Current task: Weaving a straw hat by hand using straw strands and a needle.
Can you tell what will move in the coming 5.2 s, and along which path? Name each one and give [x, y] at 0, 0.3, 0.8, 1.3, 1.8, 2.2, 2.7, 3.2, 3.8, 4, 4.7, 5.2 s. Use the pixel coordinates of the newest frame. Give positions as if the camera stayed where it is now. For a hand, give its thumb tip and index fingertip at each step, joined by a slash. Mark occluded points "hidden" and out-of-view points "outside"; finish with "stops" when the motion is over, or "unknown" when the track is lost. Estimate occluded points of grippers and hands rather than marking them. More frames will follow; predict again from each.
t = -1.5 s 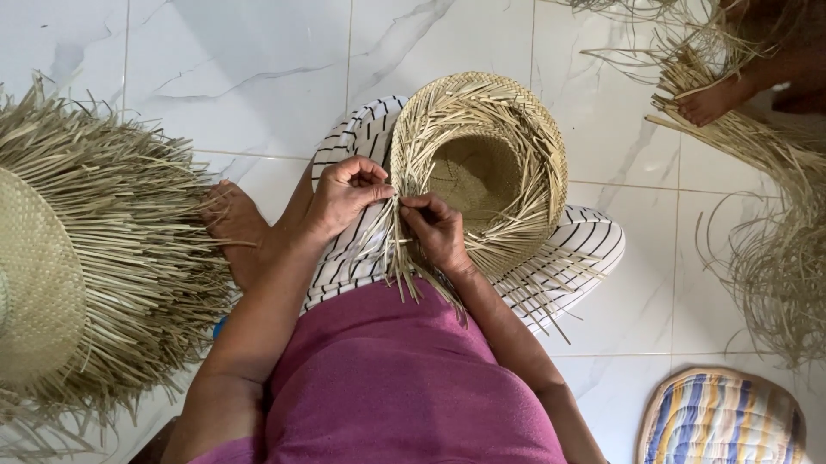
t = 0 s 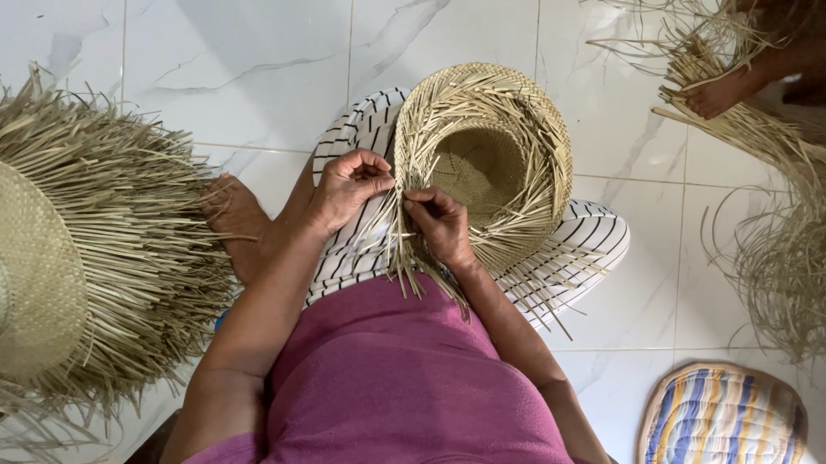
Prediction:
left hand: [396, 180]/[387, 166] [396, 178]/[387, 165] [394, 180]/[391, 163] [391, 182]/[387, 158] [384, 183]/[382, 158] [401, 183]/[393, 203] [390, 182]/[392, 184] [389, 183]/[391, 180] [384, 178]/[386, 179] [384, 173]/[386, 173] stops
right hand: [404, 203]/[405, 194] [406, 202]/[408, 191] [405, 201]/[408, 192] [405, 202]/[407, 193] [400, 206]/[398, 191] [407, 209]/[407, 196] [424, 229]/[399, 198] [432, 246]/[409, 218] stops

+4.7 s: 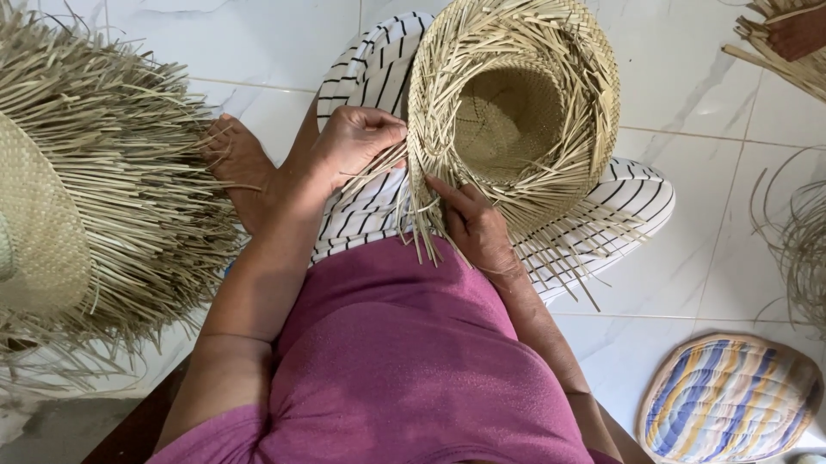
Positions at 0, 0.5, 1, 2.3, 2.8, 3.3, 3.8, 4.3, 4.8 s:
left hand: [401, 127]/[401, 123] [400, 123]/[401, 119] [401, 128]/[402, 125] [398, 128]/[399, 125] [400, 128]/[398, 127] [403, 128]/[405, 125] [402, 116]/[403, 120] [408, 100]/[399, 97] [403, 129]/[387, 103]

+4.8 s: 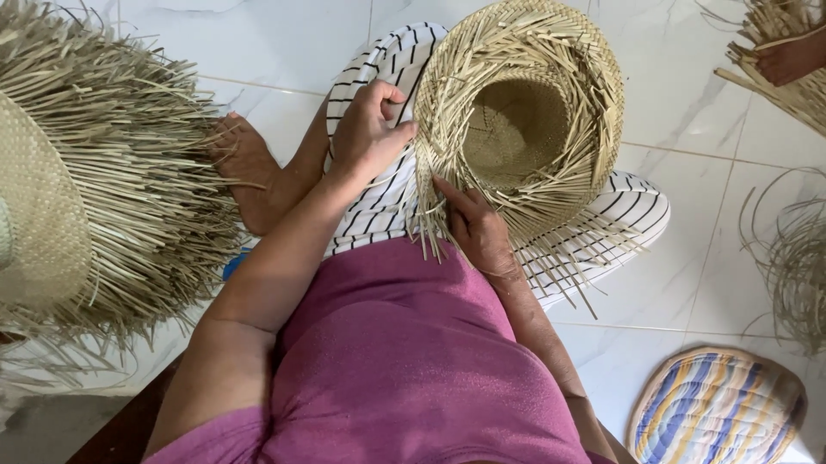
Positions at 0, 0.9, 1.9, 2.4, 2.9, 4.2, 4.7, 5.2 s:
left hand: [411, 129]/[397, 102] [423, 93]/[396, 88] [420, 131]/[400, 90] [421, 85]/[395, 68] [433, 62]/[406, 43] [411, 128]/[400, 130] [413, 122]/[390, 106] [415, 82]/[385, 75]
right hand: [450, 209]/[436, 180] [454, 209]/[440, 177] [469, 176]/[466, 161] [472, 175]/[470, 160] [473, 180]/[473, 163] [481, 178]/[484, 165] [466, 174]/[467, 171] [471, 174]/[472, 168]

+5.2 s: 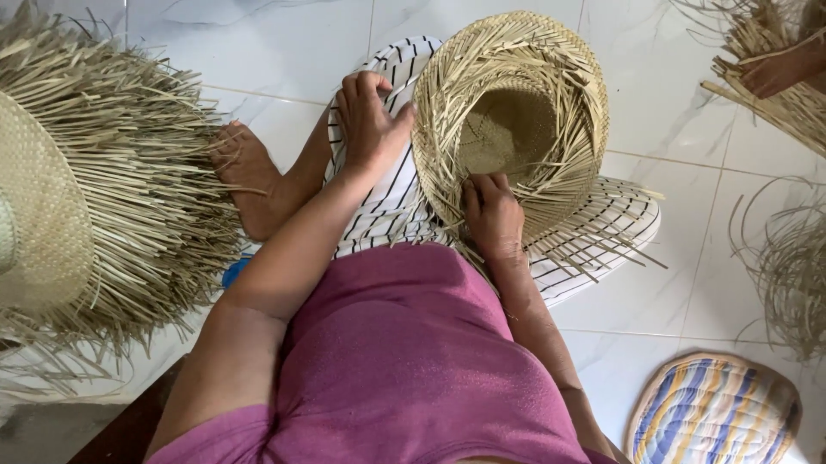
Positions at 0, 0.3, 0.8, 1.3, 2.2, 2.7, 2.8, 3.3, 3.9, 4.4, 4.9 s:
left hand: [416, 99]/[387, 92] [422, 83]/[392, 81] [419, 73]/[430, 55] [410, 116]/[403, 131] [400, 140]/[375, 121] [400, 119]/[379, 104] [400, 113]/[378, 101] [410, 80]/[390, 69] [425, 62]/[403, 48] [434, 48]/[414, 37] [428, 9]/[411, 17]
right hand: [469, 187]/[470, 181] [470, 188]/[472, 181] [472, 189]/[474, 182] [492, 168]/[488, 160] [450, 185]/[448, 164] [452, 182]/[456, 159] [453, 182]/[455, 161] [453, 185]/[455, 161] [452, 184]/[455, 162] [453, 184]/[455, 162] [477, 180]/[475, 177]

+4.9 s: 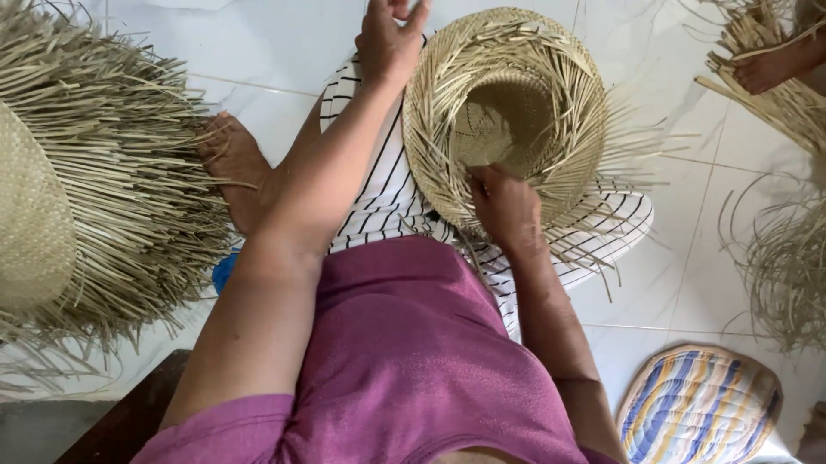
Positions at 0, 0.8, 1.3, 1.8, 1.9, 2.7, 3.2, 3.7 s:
left hand: [424, 3]/[407, 10] [386, 58]/[382, 54] [416, 60]/[406, 68] [431, 118]/[423, 98] [402, 116]/[408, 97] [372, 132]/[381, 126] [369, 131]/[380, 124] [376, 131]/[387, 113]
right hand: [474, 176]/[471, 172] [507, 142]/[503, 136] [476, 203]/[474, 174] [469, 239]/[441, 233] [478, 259]/[446, 254] [454, 177]/[449, 162] [443, 177]/[435, 153] [435, 176]/[436, 173]

